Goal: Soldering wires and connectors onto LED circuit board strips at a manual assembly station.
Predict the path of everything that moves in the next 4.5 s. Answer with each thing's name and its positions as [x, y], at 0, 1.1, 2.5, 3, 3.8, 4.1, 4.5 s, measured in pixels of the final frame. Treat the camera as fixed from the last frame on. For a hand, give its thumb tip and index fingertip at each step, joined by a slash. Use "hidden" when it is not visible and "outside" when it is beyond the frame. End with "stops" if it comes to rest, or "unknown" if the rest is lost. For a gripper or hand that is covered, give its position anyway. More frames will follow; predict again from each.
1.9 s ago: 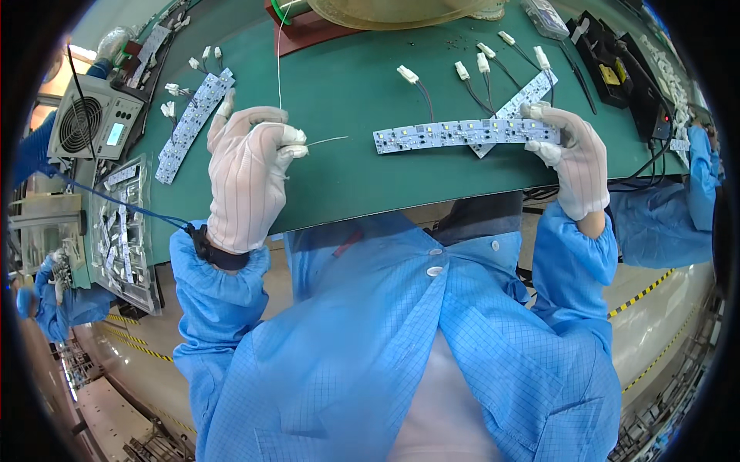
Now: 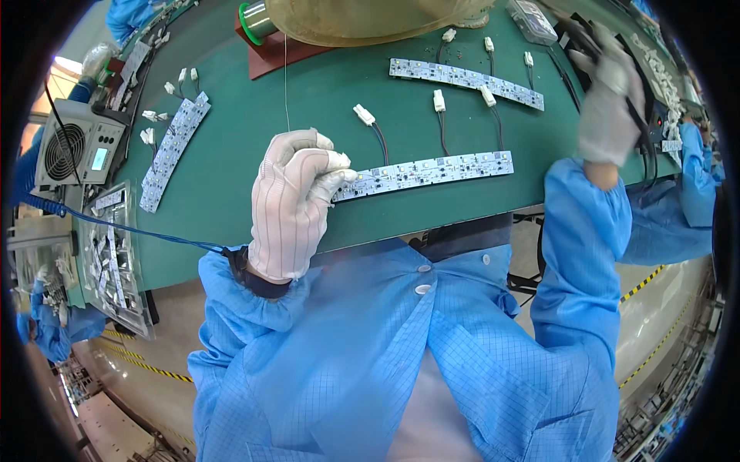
soldering iron: [599, 58] [470, 204] [485, 196] [473, 190] [478, 186] stops
right hand: [583, 72]/[587, 54] [534, 217]/[498, 211] [584, 216]/[509, 196] [571, 202]/[504, 189] [558, 184]/[514, 181] [556, 183]/[519, 174] [531, 186]/[527, 168]

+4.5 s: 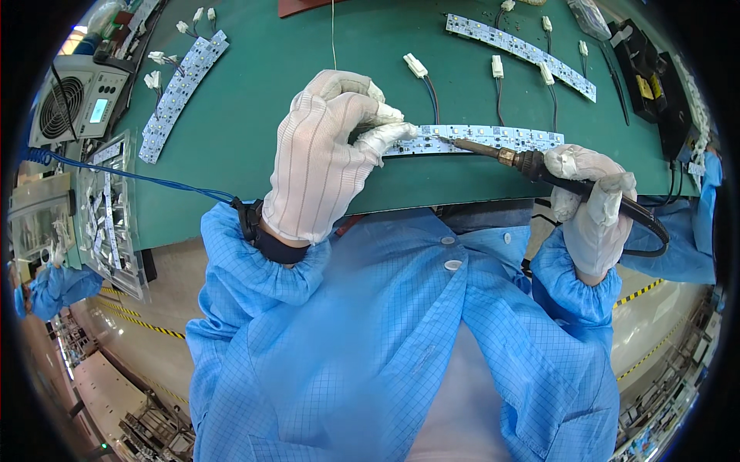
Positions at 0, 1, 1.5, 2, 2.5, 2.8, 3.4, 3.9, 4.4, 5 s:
LED circuit board strip with three connectors: [472, 140] [469, 140] [469, 140] [481, 154] [456, 187] [454, 195] [464, 194] [467, 198] [434, 170] [433, 180]
LED circuit board strip with three connectors: [525, 51] [525, 51] [525, 51] [525, 51] [525, 51] [525, 51] [525, 51] [525, 51] [525, 51] [541, 58]
soldering iron: [531, 164] [638, 52] [569, 99] [638, 154] [648, 165] [655, 179] [661, 189] [657, 187] [672, 152] [613, 81]
short piece of solder wire: [423, 133] [380, 95] [309, 47] [345, 85] stops
left hand: [402, 136]/[384, 121] [346, 91]/[339, 95] [273, 78]/[298, 62] [395, 232]/[293, 93] [369, 252]/[312, 158] [357, 252]/[299, 157] [359, 219]/[320, 151] [355, 221]/[316, 139] [360, 197]/[332, 150] [357, 191]/[343, 174]
right hand: [582, 177]/[577, 156] [627, 67]/[626, 37] [546, 168]/[564, 139] [575, 209]/[611, 201] [565, 232]/[634, 221] [574, 250]/[651, 232] [579, 260]/[666, 244] [593, 275]/[652, 238] [625, 185]/[662, 177] [584, 120]/[600, 93]

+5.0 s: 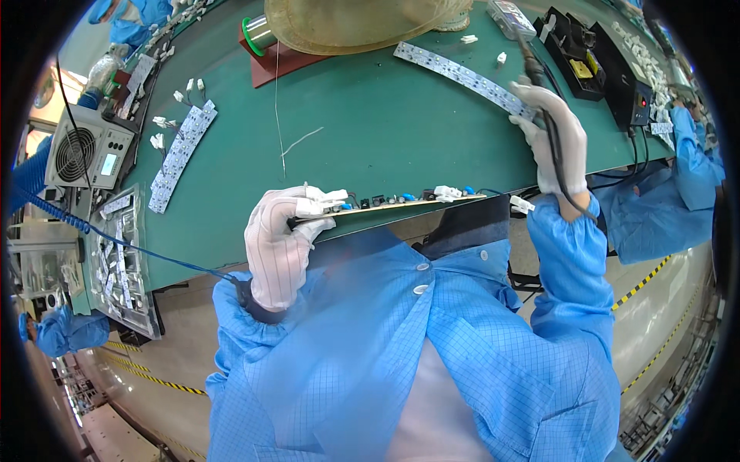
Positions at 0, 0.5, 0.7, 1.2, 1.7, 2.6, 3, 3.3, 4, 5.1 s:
LED circuit board strip with three connectors: [391, 206] [357, 164] [355, 161] [355, 161] [355, 161] [355, 161] [355, 161] [355, 161] [352, 156] [182, 155]
LED circuit board strip with three connectors: [469, 79] [518, 89] [455, 140] [389, 204] [390, 205] [387, 207] [385, 209] [378, 204] [365, 171] [204, 156]
soldering iron: [536, 75] [632, 124] [608, 127] [553, 136] [551, 137] [528, 126] [528, 130] [521, 126] [540, 90] [525, 96]
left hand: [328, 223]/[313, 208] [302, 194]/[286, 173] [308, 210]/[280, 173] [304, 253]/[260, 191] [312, 257]/[267, 192] [327, 279]/[290, 209] [315, 253]/[277, 212] [309, 237]/[278, 212] [313, 204]/[284, 164] [180, 194]/[157, 189]
right hand: [521, 121]/[527, 91] [599, 164]/[635, 151] [581, 182]/[622, 157] [513, 223]/[572, 169] [515, 215]/[568, 170] [514, 193]/[542, 149] [515, 213]/[555, 146] [490, 194]/[532, 155] [521, 128]/[540, 105] [515, 127]/[521, 108]

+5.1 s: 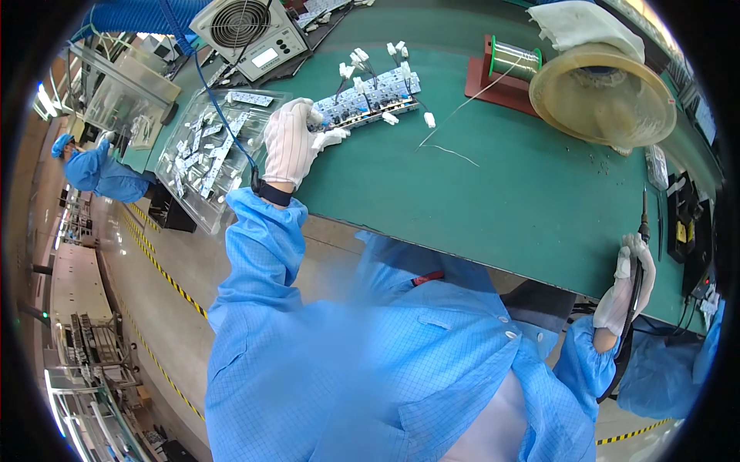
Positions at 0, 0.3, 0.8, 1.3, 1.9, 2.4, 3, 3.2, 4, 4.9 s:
LED circuit board strip with three connectors: [365, 102] [370, 97] [373, 87] hidden hidden hidden hidden hidden hidden hidden
LED circuit board strip with three connectors: [368, 114] [371, 108] [373, 94] hidden hidden hidden hidden hidden hidden hidden
stack of LED circuit board strips: [365, 92] [365, 92] [365, 92] [374, 111] [375, 94] [383, 86] [388, 81] [412, 76] [439, 17] [451, 23]
soldering iron: [643, 237] [638, 234] [633, 234] [631, 231] [629, 231] [630, 234] [630, 236] [629, 235] [626, 241] [630, 232]
left hand: [335, 132]/[317, 112] [337, 125]/[323, 103] [349, 117]/[327, 98] [342, 124]/[334, 102] [351, 108]/[338, 83] [360, 104]/[335, 75] [367, 92]/[347, 62] [388, 88]/[366, 54] [412, 32]/[393, 14] [219, 86]/[201, 90]
right hand: [627, 254]/[637, 243] [626, 253]/[633, 242] [624, 254]/[628, 243] [623, 254]/[627, 241] [622, 255]/[624, 243] [622, 257]/[624, 246] [621, 259]/[624, 249] [622, 258]/[624, 247] [616, 263]/[617, 260] [621, 260]/[626, 248]

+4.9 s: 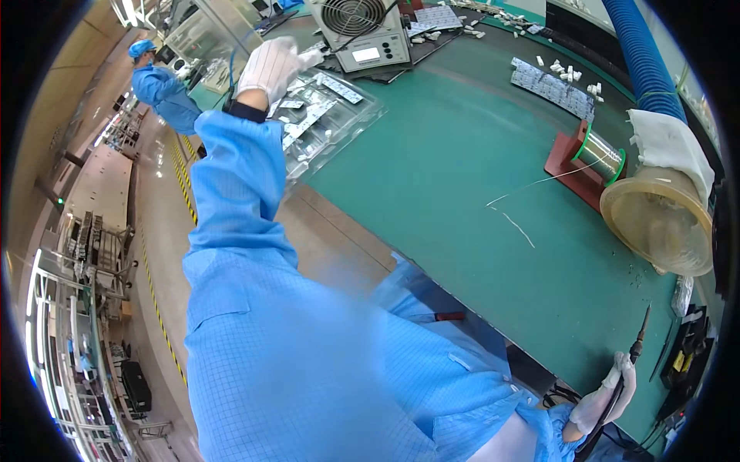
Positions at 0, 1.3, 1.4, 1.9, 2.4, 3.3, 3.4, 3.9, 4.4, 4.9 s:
LED circuit board strip with three connectors: hidden [534, 388] [533, 386] [580, 320] [584, 336] [566, 330] [567, 332] [563, 336] [560, 334] [555, 338]
soldering iron: [635, 350] [655, 323] [654, 325] [668, 359] [663, 367] [659, 351] [656, 352] [653, 353] [652, 354] [650, 364]
left hand: [322, 66]/[303, 62] [587, 322]/[577, 344] [589, 324]/[577, 348] [503, 275]/[514, 245] [513, 301]/[528, 248] [504, 330]/[524, 269] [504, 335]/[527, 274] [497, 342]/[525, 281] [495, 337]/[520, 277] [491, 324]/[505, 252]
right hand: [616, 372]/[625, 362] [623, 384]/[656, 324] [623, 380]/[656, 323] [645, 379]/[668, 366] [636, 386]/[660, 376] [633, 376]/[660, 366] [632, 375]/[659, 366] [630, 377]/[654, 368] [626, 379]/[654, 370] [622, 392]/[650, 378]

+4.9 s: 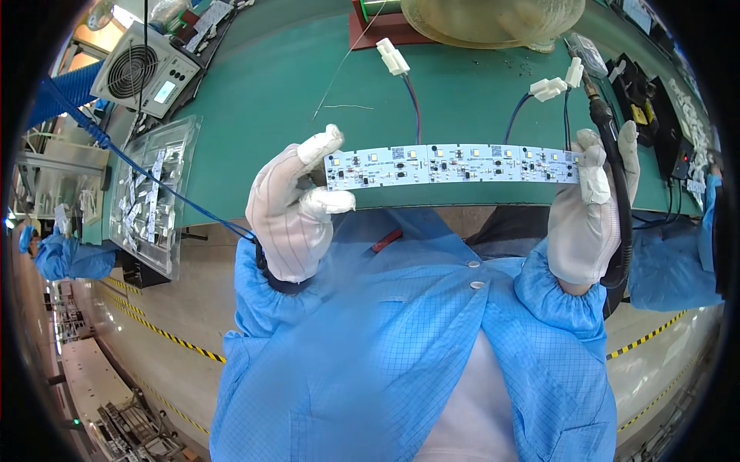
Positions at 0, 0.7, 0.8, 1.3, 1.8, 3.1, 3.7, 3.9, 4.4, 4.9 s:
LED circuit board strip with three connectors: [453, 163] [453, 162] [453, 161] [451, 159] [457, 152] [445, 141] [438, 150] [440, 150] stops
soldering iron: [601, 113] [603, 116] [603, 116] [604, 124] [595, 126] [661, 107] stops
black tweezers: [622, 109] [622, 109] [622, 109] [622, 109] [622, 109] hidden [611, 103] [607, 104] hidden hidden
translucent amber fume extractor hood: [493, 20] [493, 20] [493, 20] [493, 20] [493, 20] [493, 20] [493, 20] [493, 20] outside outside
left hand: [359, 205]/[323, 134] [337, 197]/[308, 134] [336, 196]/[308, 133] [348, 187]/[316, 136] [382, 176]/[375, 137] [365, 169]/[359, 140] [359, 177]/[354, 143] [361, 175]/[355, 142] [361, 172]/[356, 140] [368, 175]/[359, 140]
right hand: [597, 161]/[617, 129] [595, 164]/[622, 127] [598, 162]/[618, 128] [588, 170]/[617, 131] [599, 156]/[605, 130] [603, 97]/[607, 92] [609, 120]/[616, 114] [613, 122]/[615, 115] [556, 33]/[567, 25] [547, 6]/[548, 0]

